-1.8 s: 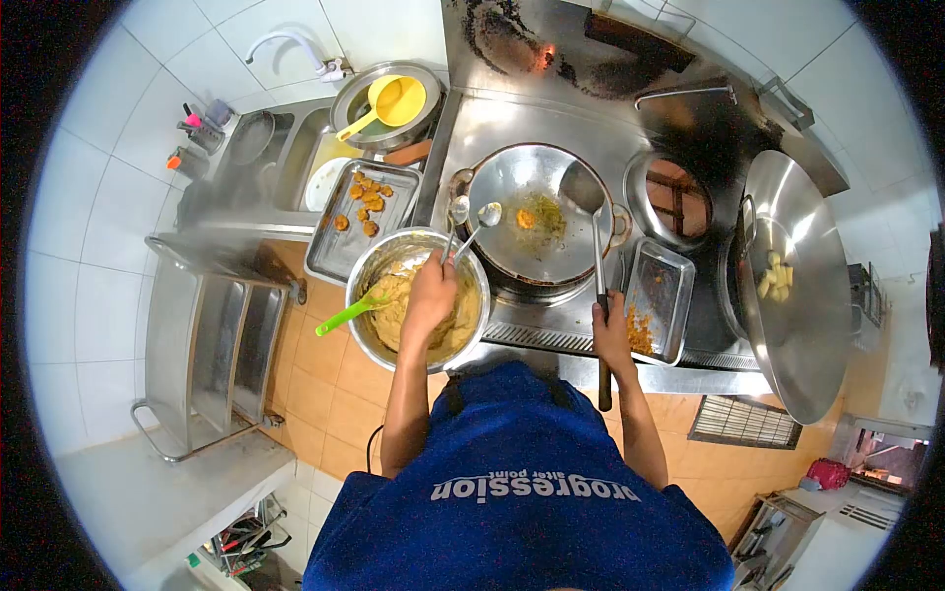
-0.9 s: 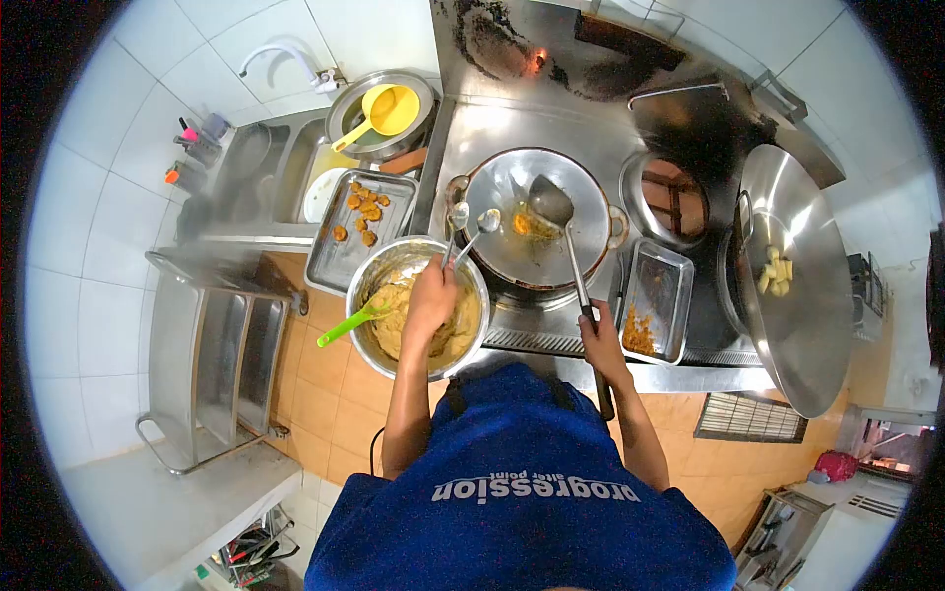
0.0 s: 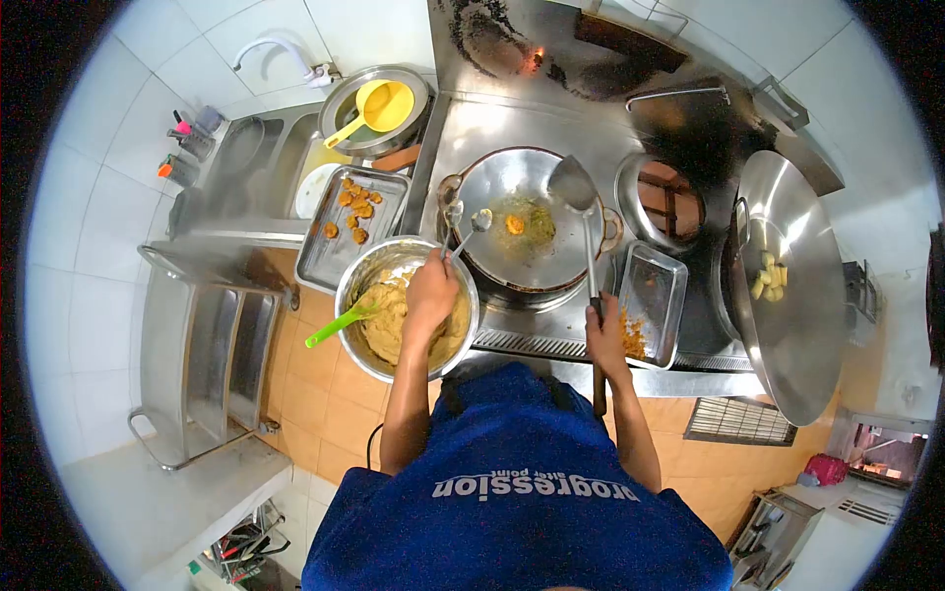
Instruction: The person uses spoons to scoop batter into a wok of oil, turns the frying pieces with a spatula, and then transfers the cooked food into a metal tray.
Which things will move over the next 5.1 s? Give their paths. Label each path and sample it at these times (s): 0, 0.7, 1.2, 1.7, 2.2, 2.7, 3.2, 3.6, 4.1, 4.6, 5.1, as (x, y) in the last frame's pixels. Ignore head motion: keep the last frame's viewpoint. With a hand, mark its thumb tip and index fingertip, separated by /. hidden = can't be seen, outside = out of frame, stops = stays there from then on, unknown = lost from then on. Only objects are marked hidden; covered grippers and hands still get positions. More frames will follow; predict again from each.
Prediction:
long metal wok spatula: (591, 260) (579, 275) (561, 286) (555, 312) (548, 313) (544, 310) (545, 309) (546, 306) (546, 308) (545, 304) (545, 297)
pair of metal spoons: (456, 239) (485, 227) (463, 223) (431, 253) (424, 257) (459, 259) (473, 252) (474, 237) (457, 230) (412, 233) (392, 245)
golden fried batter piece: (514, 225) (514, 225) (507, 237) (496, 258) (493, 258) (492, 259) (491, 251) (498, 248) (496, 251) (494, 248) (487, 245)
left hand: (447, 255)/(443, 256) (475, 246)/(468, 238) (454, 245)/(443, 243) (422, 274)/(418, 273) (414, 279)/(410, 279) (430, 283)/(429, 272) (431, 254)/(440, 244) (431, 238)/(438, 229) (416, 239)/(427, 225) (377, 266)/(376, 258) (371, 278)/(367, 271)
right hand: (586, 309)/(594, 297) (583, 321)/(592, 306) (572, 329)/(578, 314) (570, 365)/(574, 345) (557, 368)/(562, 351) (556, 362)/(559, 349) (557, 360)/(559, 346) (557, 360)/(558, 347) (560, 364)/(564, 347) (560, 361)/(564, 345) (559, 353)/(562, 337)

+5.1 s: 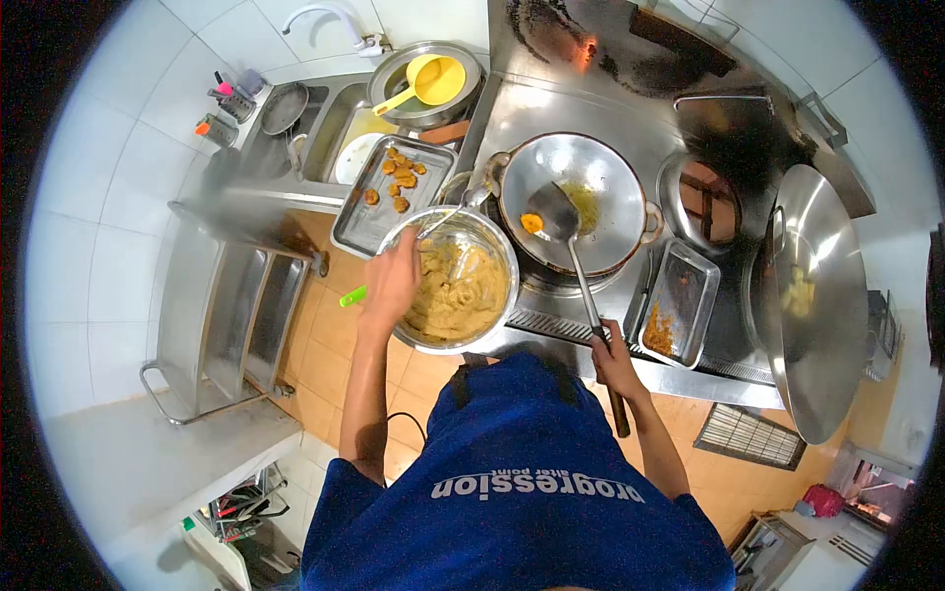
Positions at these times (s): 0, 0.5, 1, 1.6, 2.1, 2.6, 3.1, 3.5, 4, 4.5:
long metal wok spatula: (583, 281) (587, 291) (593, 299) (583, 287) (578, 282) (577, 279) (576, 279) (578, 285) (574, 286) (571, 291)
pair of metal spoons: (440, 211) (438, 210) (442, 207) (448, 206) (460, 207) (481, 206) (475, 205) (465, 209) (461, 210) (441, 210)
golden fried batter piece: (532, 223) (538, 232) (545, 239) (544, 235) (533, 225) stops
left hand: (415, 242)/(412, 235) (415, 240)/(410, 235) (417, 240)/(414, 234) (423, 238)/(420, 232) (436, 240)/(433, 236) (456, 236)/(452, 232) (448, 236)/(444, 234) (440, 238)/(436, 234) (434, 240)/(431, 233) (415, 239)/(413, 234)
right hand: (592, 338)/(596, 323) (596, 346)/(599, 332) (602, 353)/(604, 339) (592, 341)/(597, 325) (587, 337)/(592, 322) (589, 337)/(593, 324) (587, 336)/(592, 323) (586, 338)/(590, 327) (578, 345)/(583, 332) (571, 346)/(577, 336)

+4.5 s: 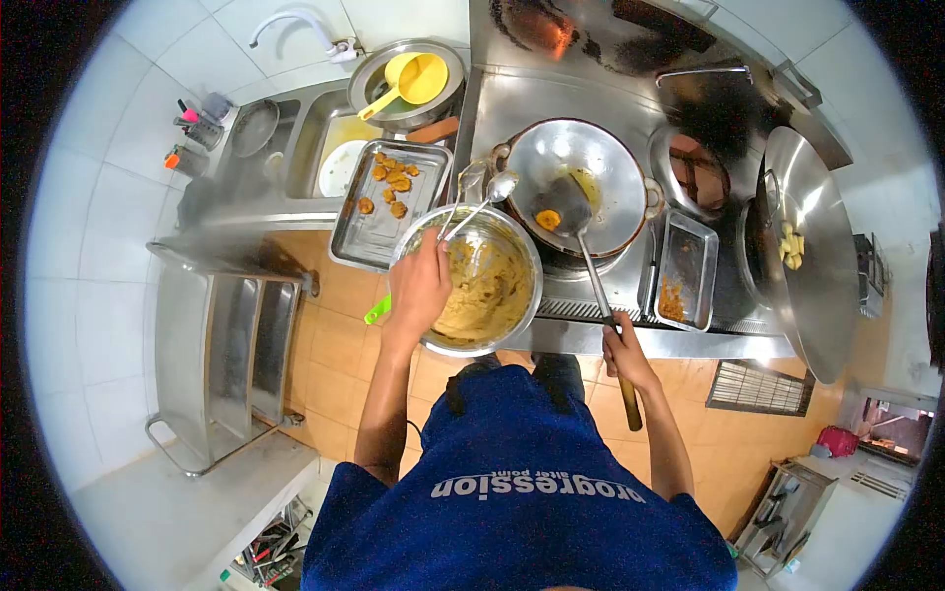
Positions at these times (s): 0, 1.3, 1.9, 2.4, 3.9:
long metal wok spatula: (594, 273) (410, 179) (459, 173) (657, 281) (648, 297)
pair of metal spoons: (465, 208) (329, 212) (319, 193) (506, 221) (450, 253)
golden fried batter piece: (548, 219) (365, 169) hidden hidden hidden
left hand: (442, 242)/(438, 237) (326, 229)/(328, 229) (324, 217)/(328, 214) (503, 260)/(509, 264) (423, 247)/(411, 245)
right hand: (602, 327)/(605, 316) (432, 203)/(437, 187) (492, 218)/(496, 199) (667, 353)/(669, 337) (645, 359)/(650, 340)

